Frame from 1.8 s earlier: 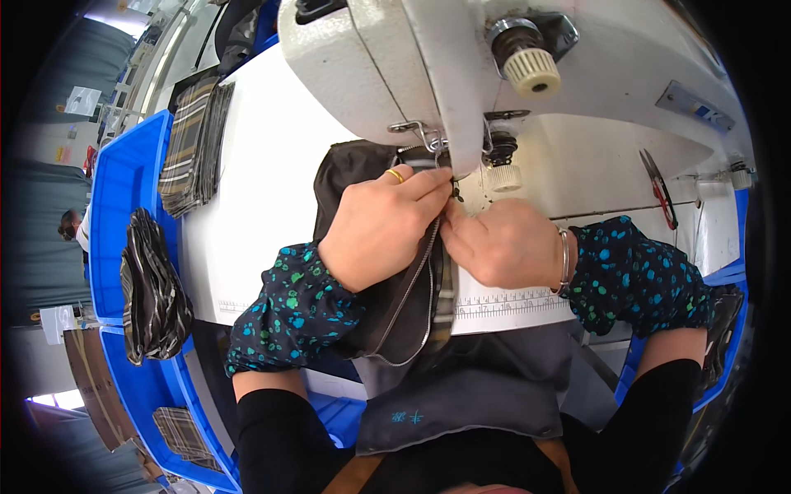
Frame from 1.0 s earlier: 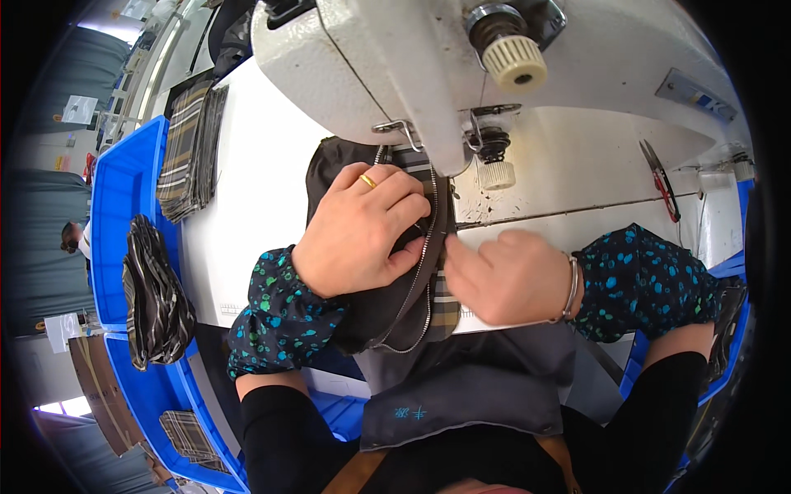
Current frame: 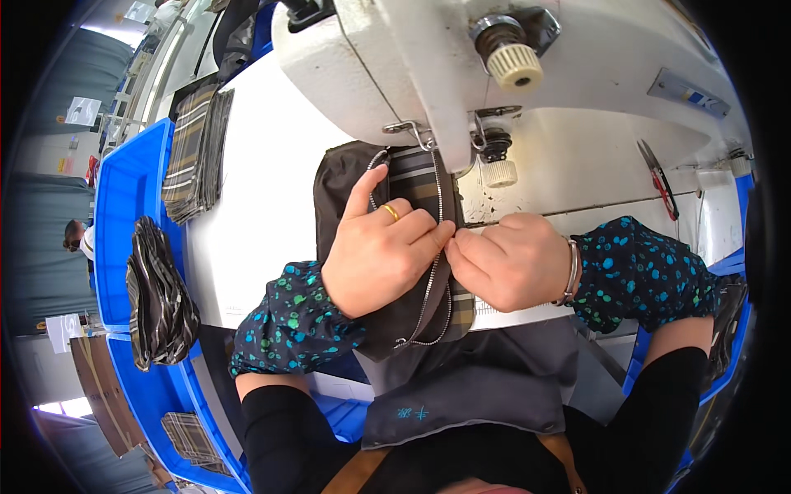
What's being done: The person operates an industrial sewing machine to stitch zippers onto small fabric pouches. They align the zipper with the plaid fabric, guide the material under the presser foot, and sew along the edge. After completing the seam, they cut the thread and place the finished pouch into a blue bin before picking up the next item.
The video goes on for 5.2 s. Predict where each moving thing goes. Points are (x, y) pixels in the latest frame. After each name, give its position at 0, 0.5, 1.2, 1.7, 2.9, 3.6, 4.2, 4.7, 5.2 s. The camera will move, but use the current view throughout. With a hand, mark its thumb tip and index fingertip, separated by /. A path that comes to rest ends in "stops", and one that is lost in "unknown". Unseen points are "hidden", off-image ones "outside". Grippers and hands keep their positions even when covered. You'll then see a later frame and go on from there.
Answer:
dark zippered pouch with plaid panel: (398, 245) (393, 245) (394, 240) (388, 212) (386, 191) (377, 174) (383, 182) stops
left hand: (421, 245)/(446, 225) (423, 269)/(449, 236) (430, 274)/(457, 237) (417, 222)/(449, 196) (369, 153)/(355, 147) (429, 223)/(445, 216) (412, 250)/(428, 231) (430, 258)/(448, 238) (435, 258)/(454, 239)
right hand: (466, 269)/(472, 259) (483, 311)/(480, 286) (483, 318)/(474, 292) (472, 273)/(469, 254) (467, 248)/(465, 241) (474, 237)/(464, 226) (477, 261)/(484, 259) (473, 272)/(471, 256) (473, 275)/(474, 266)

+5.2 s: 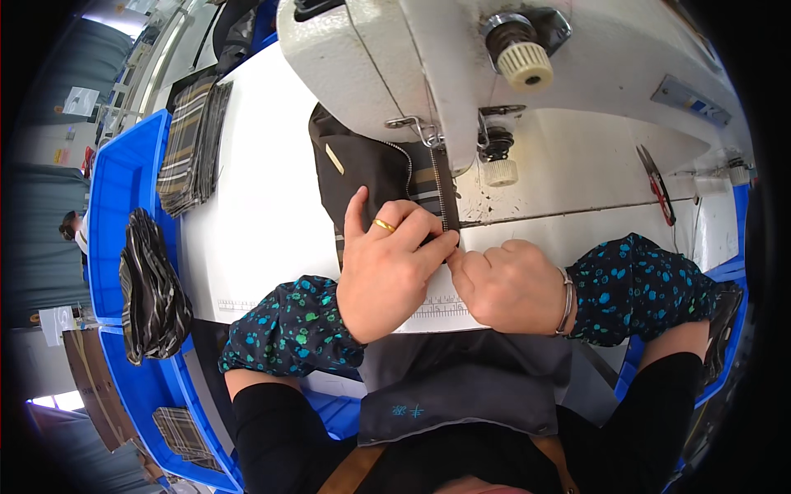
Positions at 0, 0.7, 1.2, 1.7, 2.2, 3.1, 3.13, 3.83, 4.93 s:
dark zippered pouch with plaid panel: (381, 183) (357, 138) (360, 138) (355, 136) (337, 162) (339, 182) (339, 183) (342, 180) (346, 194)
left hand: (430, 256)/(451, 238) (423, 192)/(442, 172) (422, 206)/(437, 183) (413, 202)/(438, 179) (431, 194)/(435, 165) (408, 213)/(428, 173) (409, 213)/(429, 173) (415, 206)/(437, 170) (407, 226)/(436, 188)
right hand: (468, 275)/(470, 265) (466, 208)/(452, 186) (469, 217)/(451, 195) (467, 214)/(454, 194) (465, 199)/(468, 196) (452, 238)/(440, 216) (453, 238)/(437, 216) (447, 236)/(440, 217) (459, 234)/(454, 213)

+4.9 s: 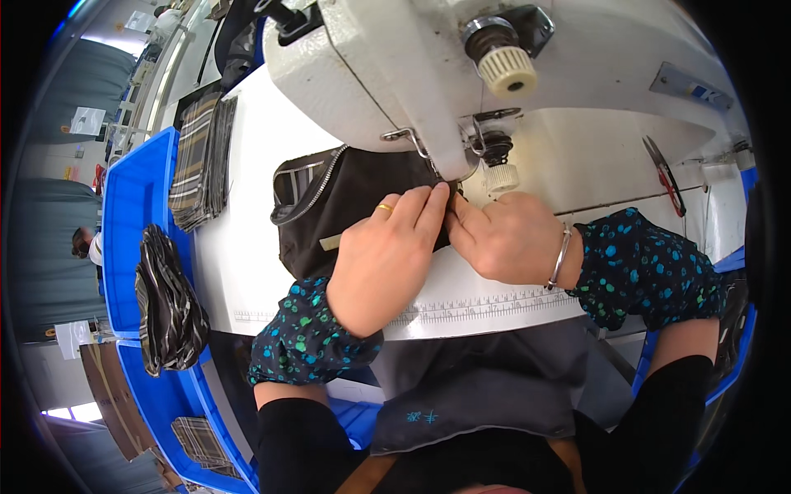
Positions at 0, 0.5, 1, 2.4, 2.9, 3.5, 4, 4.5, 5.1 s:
dark zippered pouch with plaid panel: (352, 204) (351, 201) (348, 204) (350, 194) (339, 178) (340, 185) (335, 171) (332, 163) (330, 164)
left hand: (415, 232)/(442, 193) (421, 220)/(446, 190) (431, 216)/(448, 189) (446, 222)/(449, 200) (423, 200)/(435, 176) (430, 203)/(440, 180) (427, 185)/(437, 165) (427, 181)/(436, 161) (400, 183)/(423, 164)
right hand: (468, 238)/(461, 217) (470, 250)/(460, 225) (476, 251)/(462, 226) (476, 253)/(466, 231) (475, 234)/(460, 206) (472, 237)/(461, 208) (476, 235)/(458, 205) (480, 235)/(459, 204) (469, 232)/(457, 209)

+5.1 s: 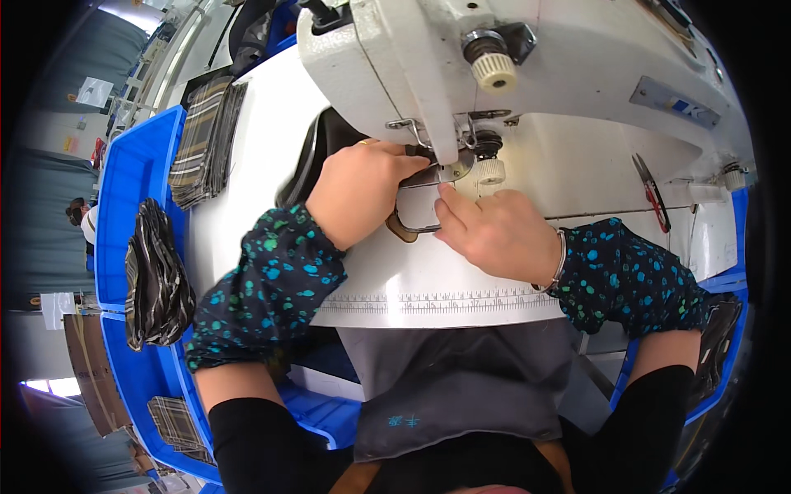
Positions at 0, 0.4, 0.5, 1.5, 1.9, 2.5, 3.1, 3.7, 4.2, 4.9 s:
dark zippered pouch with plaid panel: (334, 154) (384, 246) (383, 245) (388, 246) (397, 248) (390, 233) (391, 234) (386, 195) (394, 190) (377, 199)
left hand: (398, 179)/(422, 164) (420, 191)/(421, 174) (423, 201)/(423, 184) (424, 218)/(438, 189) (439, 209)/(442, 180) (434, 267)/(449, 238) (442, 272)/(454, 238) (442, 206)/(450, 181) outside outside
right hand: (459, 231)/(450, 208) (442, 245)/(438, 228) (442, 249)/(442, 232) (455, 260)/(451, 235) (466, 246)/(460, 223) (468, 311)/(477, 296) (466, 319)/(478, 304) (463, 256)/(467, 240) (473, 251)/(478, 240) (461, 254)/(471, 245)

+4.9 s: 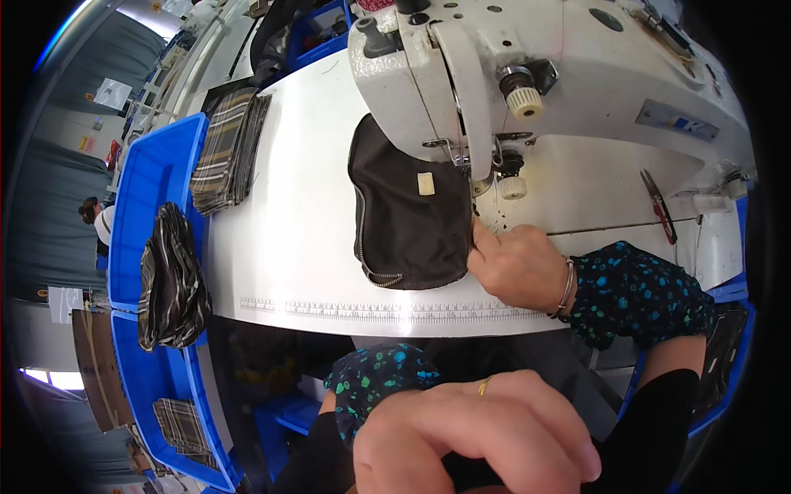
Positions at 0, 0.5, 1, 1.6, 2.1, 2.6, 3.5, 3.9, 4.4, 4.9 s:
dark zippered pouch with plaid panel: (410, 210) (420, 206) (425, 200) (414, 166) (412, 164) (413, 162) (403, 153) stops
left hand: outside (485, 391)/(500, 370) (454, 281)/(473, 231) (455, 235)/(469, 191) (441, 235)/(459, 218) (444, 239)/(457, 217) (449, 214)/(467, 193) (453, 216)/(464, 202) (451, 223)/(463, 211) (453, 214)/(466, 199)
right hand: (487, 266)/(497, 257) (486, 267)/(497, 258) (492, 277)/(490, 255) (492, 235)/(488, 218) (492, 235)/(492, 231) (489, 233)/(484, 221) (492, 215)/(486, 202) (491, 211)/(484, 201) (494, 223)/(482, 203) (499, 218)/(492, 206)

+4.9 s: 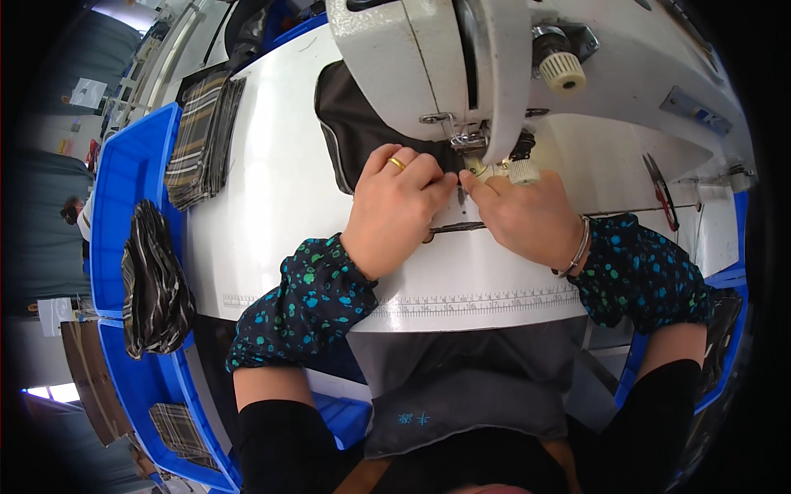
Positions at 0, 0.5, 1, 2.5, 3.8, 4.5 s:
dark zippered pouch with plaid panel: (373, 133) (378, 130) (440, 249) (712, 352) (680, 448) (680, 448)
plaid fabric panel: (198, 140) (198, 140) (198, 140) (186, 147) (344, 212) (312, 287)
dark zippered pouch piece: (154, 279) (154, 279) (154, 279) (154, 279) (152, 277) (233, 297)
left hand: (435, 198)/(448, 181) (424, 171)/(442, 154) (454, 275)/(479, 254) (210, 158)/(209, 153) (148, 282)/(137, 288) (191, 349)/(173, 321)
right hand: (485, 200)/(477, 187) (488, 209)/(487, 202) (465, 219)/(461, 196) (716, 309)/(723, 296) (436, 270)/(443, 226) (403, 374)/(405, 338)

